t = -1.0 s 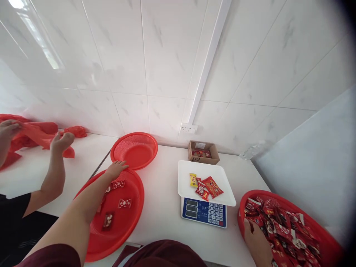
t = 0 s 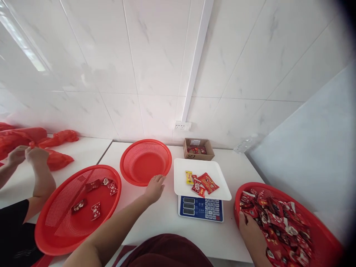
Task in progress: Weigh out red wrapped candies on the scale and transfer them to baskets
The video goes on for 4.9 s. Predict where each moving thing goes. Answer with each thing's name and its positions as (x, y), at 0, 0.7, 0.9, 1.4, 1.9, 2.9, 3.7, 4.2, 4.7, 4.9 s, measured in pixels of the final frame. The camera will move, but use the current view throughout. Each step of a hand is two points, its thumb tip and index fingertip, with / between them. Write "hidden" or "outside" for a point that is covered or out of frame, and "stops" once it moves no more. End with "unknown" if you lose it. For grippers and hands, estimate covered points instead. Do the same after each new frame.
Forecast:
yellow candy and red-white candy pair: (193, 180) (193, 177) (193, 177) (166, 160) (141, 169) stops
large red packet with small candy: (207, 184) (207, 184) (207, 184) (207, 184) (207, 184) (205, 179) (204, 178) (200, 180) (197, 180) (195, 180)
left hand: (163, 185)/(167, 177) (201, 187)/(196, 177) (198, 184)/(194, 177) (170, 162)/(168, 158) (197, 190)/(197, 174) (202, 182)/(204, 176) (201, 183)/(209, 178) (201, 189)/(208, 185) (201, 187)/(206, 182) (200, 185)/(205, 182)

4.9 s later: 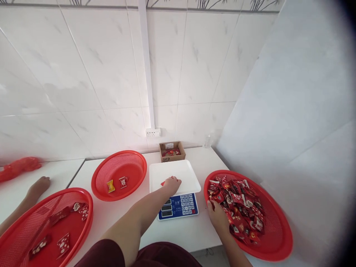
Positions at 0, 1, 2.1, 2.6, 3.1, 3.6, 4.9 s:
large red packet with small candy: (170, 182) (128, 182) stops
handful of red wrapped candies: hidden hidden hidden hidden (231, 198) (181, 182) (173, 180)
left hand: (174, 186)/(179, 182) (137, 188)/(135, 182) (156, 207)/(158, 201) (155, 212)/(158, 208) (157, 215)/(161, 211) (146, 216)/(149, 212) (145, 215)/(149, 212)
right hand: (209, 202)/(207, 202) (208, 191)/(207, 190) unknown

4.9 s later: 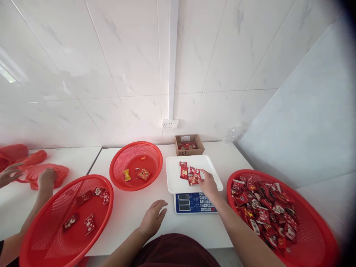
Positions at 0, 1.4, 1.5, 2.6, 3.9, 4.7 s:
left hand: (165, 209)/(168, 205) (171, 212)/(174, 210) (173, 214)/(177, 211) (177, 217)/(180, 215) (171, 219)/(174, 216) (168, 221)/(171, 218)
right hand: (200, 179)/(200, 169) (244, 207)/(242, 205) (242, 214)/(240, 212) unknown

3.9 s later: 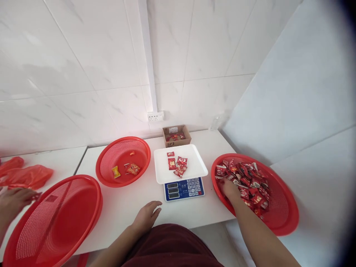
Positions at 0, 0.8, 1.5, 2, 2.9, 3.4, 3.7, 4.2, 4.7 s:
left hand: (159, 209)/(163, 205) (157, 211)/(161, 207) (163, 214)/(167, 211) (159, 211)/(163, 207) (165, 216)/(168, 212) (179, 226)/(181, 221) (177, 229)/(179, 223) (157, 219)/(160, 211) (108, 194)/(95, 190)
right hand: (221, 182)/(220, 182) (201, 168)/(200, 166) (215, 191)/(219, 187) (215, 190)/(218, 186) (221, 192)/(221, 191) (222, 195)/(222, 197) (226, 184)/(224, 181) (190, 168)/(189, 162) (218, 198)/(222, 190)

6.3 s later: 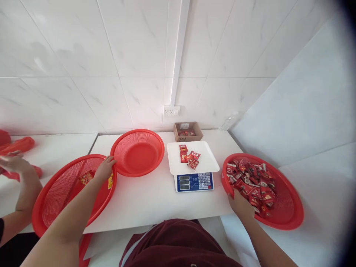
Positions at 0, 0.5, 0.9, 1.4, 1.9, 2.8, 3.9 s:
red plastic basket: (137, 152) (142, 154) (148, 147) stops
handful of red wrapped candies: (191, 159) (191, 159) (191, 159) (191, 159) (186, 157) (177, 148) (161, 144)
left hand: (109, 168)/(118, 163) (148, 174)/(149, 172) (167, 166)/(166, 160) (193, 172)/(197, 170) (170, 158)/(170, 154) (160, 155)/(156, 149) (157, 165)/(156, 164)
right hand: (232, 193)/(232, 191) (232, 193)/(232, 193) (229, 192)/(231, 185) (209, 172)/(207, 165) (197, 160)/(192, 154) (184, 145)/(181, 143) (177, 142)/(176, 134)

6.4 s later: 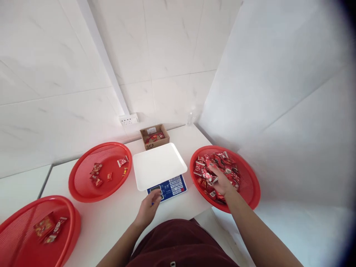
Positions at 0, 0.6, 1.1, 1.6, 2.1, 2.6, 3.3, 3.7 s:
bunch of red and white candies: hidden (167, 182) (158, 168) stops
red candy packet: hidden (173, 172) (169, 173) (190, 168) hidden hidden hidden hidden
left hand: (162, 197)/(162, 191) (161, 178)/(161, 178) (147, 174)/(141, 169) (146, 190)/(147, 190) (154, 192)/(155, 192) (153, 196)/(153, 197) (158, 193)/(158, 193) (157, 194)/(156, 195)

